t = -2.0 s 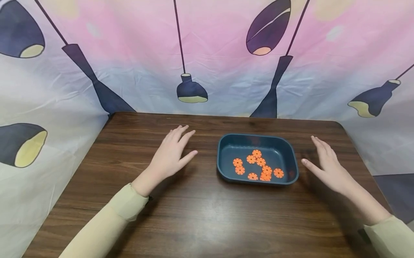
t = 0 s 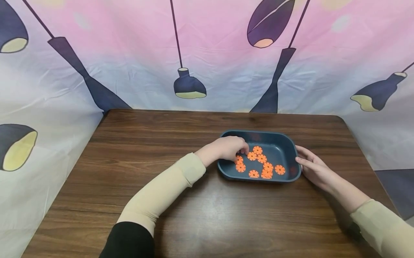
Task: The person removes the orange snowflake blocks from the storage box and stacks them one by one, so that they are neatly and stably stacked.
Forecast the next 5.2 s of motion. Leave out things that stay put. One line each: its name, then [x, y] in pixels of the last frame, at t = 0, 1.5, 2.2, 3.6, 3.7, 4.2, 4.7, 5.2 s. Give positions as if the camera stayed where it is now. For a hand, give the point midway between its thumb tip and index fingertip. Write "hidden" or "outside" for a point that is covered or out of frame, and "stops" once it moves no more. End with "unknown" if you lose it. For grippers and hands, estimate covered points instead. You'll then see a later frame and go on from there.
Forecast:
orange snowflake block: [239, 160] [239, 144] [210, 144] [195, 158] stops
left hand: [238, 158] [235, 142] [205, 141] [188, 154] [188, 154] [202, 142] [228, 143] [241, 155]

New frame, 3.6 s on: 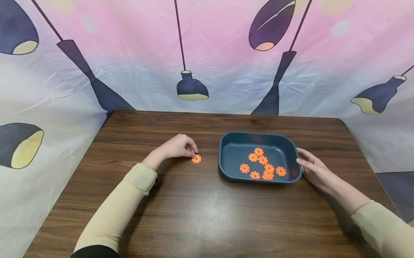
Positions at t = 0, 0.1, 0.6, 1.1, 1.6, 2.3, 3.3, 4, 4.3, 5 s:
orange snowflake block: [245, 168] [245, 168] [245, 168] [245, 168] [245, 168] [245, 168] [246, 168] [243, 155] [232, 149] [202, 154]
left hand: [190, 155] [190, 154] [204, 143] [230, 143] [242, 156] [243, 167] [242, 168] [240, 154] [228, 147] [197, 151]

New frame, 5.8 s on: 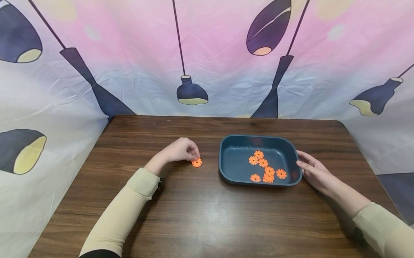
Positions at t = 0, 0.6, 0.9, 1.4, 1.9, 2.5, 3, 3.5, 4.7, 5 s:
orange snowflake block: [255, 178] [255, 178] [255, 178] [255, 178] [255, 178] [255, 178] [256, 178] [254, 177] [206, 153] [199, 158]
left hand: [192, 159] [190, 158] [195, 153] [218, 147] [241, 157] [252, 170] [254, 180] [251, 178] [202, 150] [195, 155]

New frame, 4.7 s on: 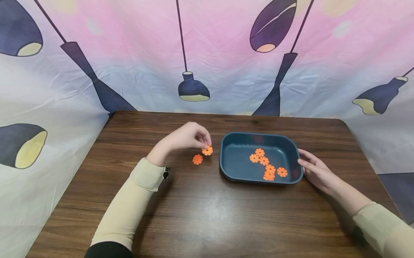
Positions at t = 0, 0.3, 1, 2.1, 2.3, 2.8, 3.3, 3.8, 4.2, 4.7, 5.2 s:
orange snowflake block: [207, 150] [201, 155] [198, 159] stops
left hand: [203, 148] [196, 153] [193, 157] [193, 157] [192, 157] [193, 153] [211, 142] [238, 148] [248, 153] [252, 155] [252, 159]

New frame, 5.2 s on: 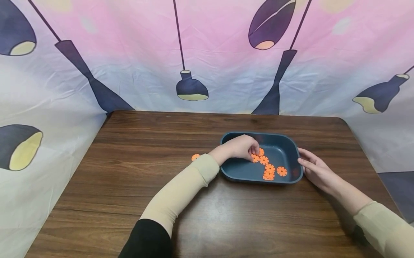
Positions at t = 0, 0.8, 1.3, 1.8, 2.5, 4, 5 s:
orange snowflake block: [255, 158] [254, 158] [251, 156] [241, 147] [208, 146] [196, 157] [196, 157]
left hand: [252, 158] [250, 159] [248, 154] [236, 144] [203, 144] [189, 153] [207, 147]

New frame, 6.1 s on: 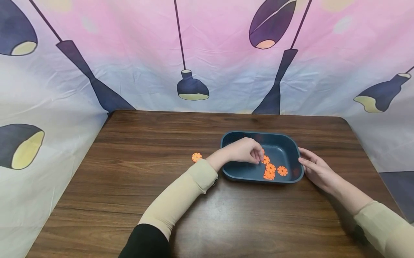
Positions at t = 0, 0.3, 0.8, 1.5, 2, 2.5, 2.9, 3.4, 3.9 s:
orange snowflake block: [270, 173] [270, 173] [270, 173] [270, 174] [270, 174] [270, 173] [270, 173] [268, 171] [261, 163]
left hand: [256, 162] [262, 168] [265, 174] [266, 174] [266, 174] [267, 173] [265, 173] [264, 168] [258, 160]

